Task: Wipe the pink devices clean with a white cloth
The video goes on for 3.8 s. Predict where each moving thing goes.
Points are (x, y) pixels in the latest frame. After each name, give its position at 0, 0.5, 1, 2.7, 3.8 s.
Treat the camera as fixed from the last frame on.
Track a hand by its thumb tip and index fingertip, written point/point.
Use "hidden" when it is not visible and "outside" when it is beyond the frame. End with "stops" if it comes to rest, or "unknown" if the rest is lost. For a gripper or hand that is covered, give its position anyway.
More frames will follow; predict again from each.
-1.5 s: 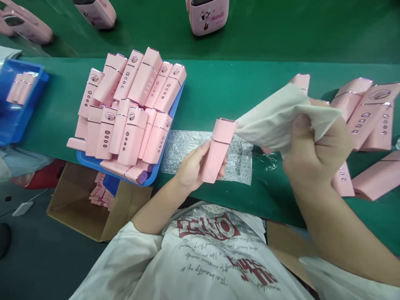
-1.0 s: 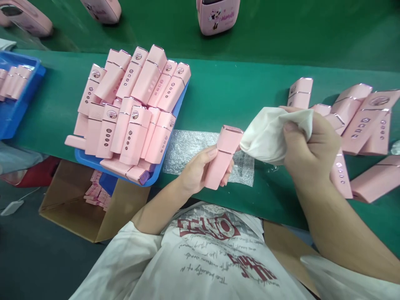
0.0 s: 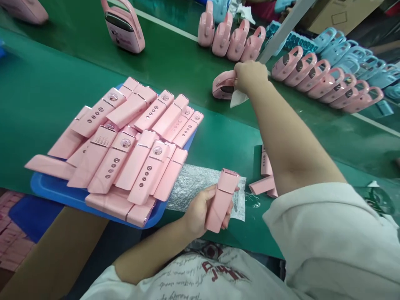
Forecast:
white cloth: (239, 97) (249, 136) (277, 166) (267, 173) (233, 189)
pink toy microphone: (222, 200) (226, 201) (225, 201) (234, 202) (218, 203)
pink speaker with handle: (225, 85) (228, 127) (238, 127) stops
left hand: (218, 186)/(238, 191) (221, 190)/(241, 194) (223, 190)/(237, 193) (220, 183)/(240, 199) (211, 172)/(233, 191)
right hand: (236, 80)/(241, 81) (239, 118)/(243, 118) (293, 153)/(296, 172) (277, 184)/(265, 173) (234, 219)/(222, 216)

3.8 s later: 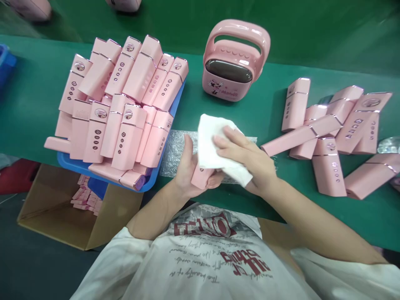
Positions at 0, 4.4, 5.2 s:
pink toy microphone: (205, 167) (399, 128) (399, 128)
pink speaker with handle: (234, 62) (223, 139) (219, 143)
clear plastic bottle with green label: (390, 147) hidden outside
left hand: (193, 132)/(227, 153) (215, 152)/(223, 132) (223, 167)/(228, 152)

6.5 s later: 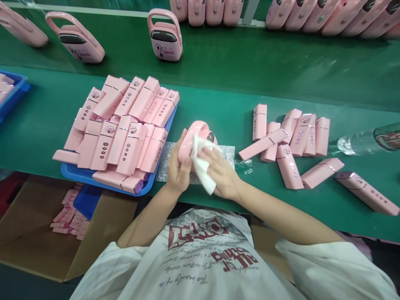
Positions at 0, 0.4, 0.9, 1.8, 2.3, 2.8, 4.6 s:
white cloth: (204, 163) (227, 137) (225, 140) (231, 145) (225, 135) (207, 162) (221, 149)
pink speaker with handle: (196, 143) (201, 148) (198, 148) (210, 164) (212, 159) (189, 155) (188, 154)
left hand: (187, 159)/(186, 133) (191, 161)/(191, 134) (181, 155)/(190, 144) (167, 150)/(199, 150) (211, 189)/(222, 178) (184, 162)/(186, 140) (165, 143)/(177, 138)
right hand: (204, 172)/(192, 157) (242, 136)/(224, 132) (233, 140)/(220, 140) (222, 138)/(211, 144) (230, 149)/(220, 134) (214, 182)/(206, 163) (209, 176)/(212, 148)

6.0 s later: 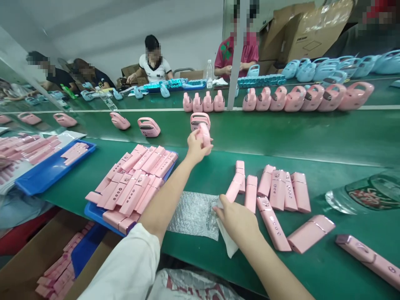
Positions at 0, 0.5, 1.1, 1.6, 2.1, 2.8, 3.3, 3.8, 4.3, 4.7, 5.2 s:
white cloth: (227, 238) (225, 230) (195, 160) (201, 161) (200, 170) (200, 192) (191, 217) (185, 223) (205, 195) (207, 189) (214, 185)
pink speaker with handle: (204, 136) (180, 121) (177, 123) (207, 133) stops
pink speaker with handle: (199, 122) (199, 122) (199, 122) (207, 121) (187, 156) (189, 207) (188, 203) (192, 198) (189, 202) (189, 201) (211, 200)
pink toy microphone: (234, 187) (224, 185) (193, 138) (194, 139) (204, 139) (221, 137) stops
left hand: (209, 146)/(208, 141) (186, 123)/(182, 120) (192, 119)/(189, 108) (208, 113)/(205, 110) (191, 134)/(198, 123) (190, 184)/(196, 189) (190, 185)/(200, 182) (188, 184)/(195, 177) (181, 182)/(190, 175) (190, 223)/(177, 195) (211, 219)/(206, 189)
right hand: (218, 205)/(220, 205) (217, 201)/(214, 201) (187, 151)/(191, 147) (192, 152)/(194, 148) (196, 135)/(198, 139) (199, 212)/(196, 215) (196, 225)/(187, 219) (190, 236)/(179, 226) (201, 204)/(194, 203) (202, 192)/(200, 194) (214, 201)/(206, 185)

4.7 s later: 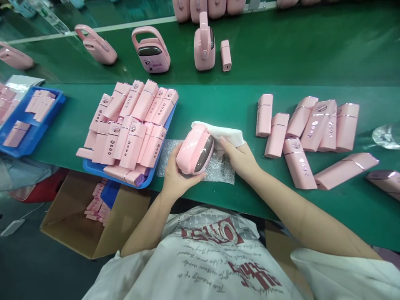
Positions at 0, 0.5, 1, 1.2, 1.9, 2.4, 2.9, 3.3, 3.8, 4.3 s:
white cloth: (222, 134) (241, 122) (230, 138) (254, 126) (273, 113) (228, 126) (237, 126) (253, 132) (275, 140) (267, 139)
pink speaker with handle: (196, 151) (224, 147) (224, 156) (234, 146) (219, 137) (209, 135) (210, 131) (217, 131) (231, 153) (226, 154)
pink speaker with handle: (152, 52) (152, 52) (152, 52) (152, 52) (152, 52) (152, 52) (152, 52) (152, 52) (152, 52) (176, 39)
left hand: (202, 172)/(182, 145) (229, 167)/(220, 134) (241, 166)/(234, 140) (240, 166)/(231, 133) (191, 129)/(204, 128) (194, 118)/(214, 119) (186, 121)/(214, 124) (210, 138)/(209, 119) (227, 73)/(221, 58) (190, 5)/(184, 1)
right hand: (218, 137)/(211, 141) (241, 144)/(227, 125) (237, 158)/(222, 148) (260, 138)/(244, 129) (290, 120)/(267, 109) (227, 155)/(214, 135) (225, 155)/(227, 126) (248, 124)/(234, 121) (247, 137)/(244, 135) (241, 139)/(238, 138)

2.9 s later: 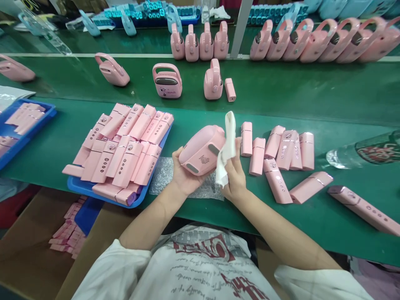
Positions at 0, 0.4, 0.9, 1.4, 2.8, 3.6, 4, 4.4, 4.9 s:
white cloth: (226, 150) (239, 154) (256, 162) (251, 160) hidden (247, 133) (226, 123) (204, 82) (199, 180)
pink speaker with handle: (202, 150) (208, 149) (220, 168) (212, 169) hidden (194, 81) stops
pink speaker with handle: (168, 82) (168, 82) (168, 82) (176, 79) (166, 167) (188, 158) (186, 160) (188, 160) (193, 156)
pink toy microphone: (246, 138) (246, 138) (246, 138) (246, 138) (246, 138) (242, 139) (234, 130) (205, 95) (210, 101)
left hand: (183, 143)/(207, 145) (204, 159)/(203, 141) (217, 110)/(212, 97) (189, 56)/(183, 52) (199, 172)/(206, 160) (194, 162)/(203, 149) (195, 154)/(197, 139) (195, 149)/(198, 137) (198, 150)/(197, 139)
right hand: (217, 173)/(218, 150) (235, 148)/(224, 144) (234, 158)/(232, 156) (230, 160)/(227, 159) unknown

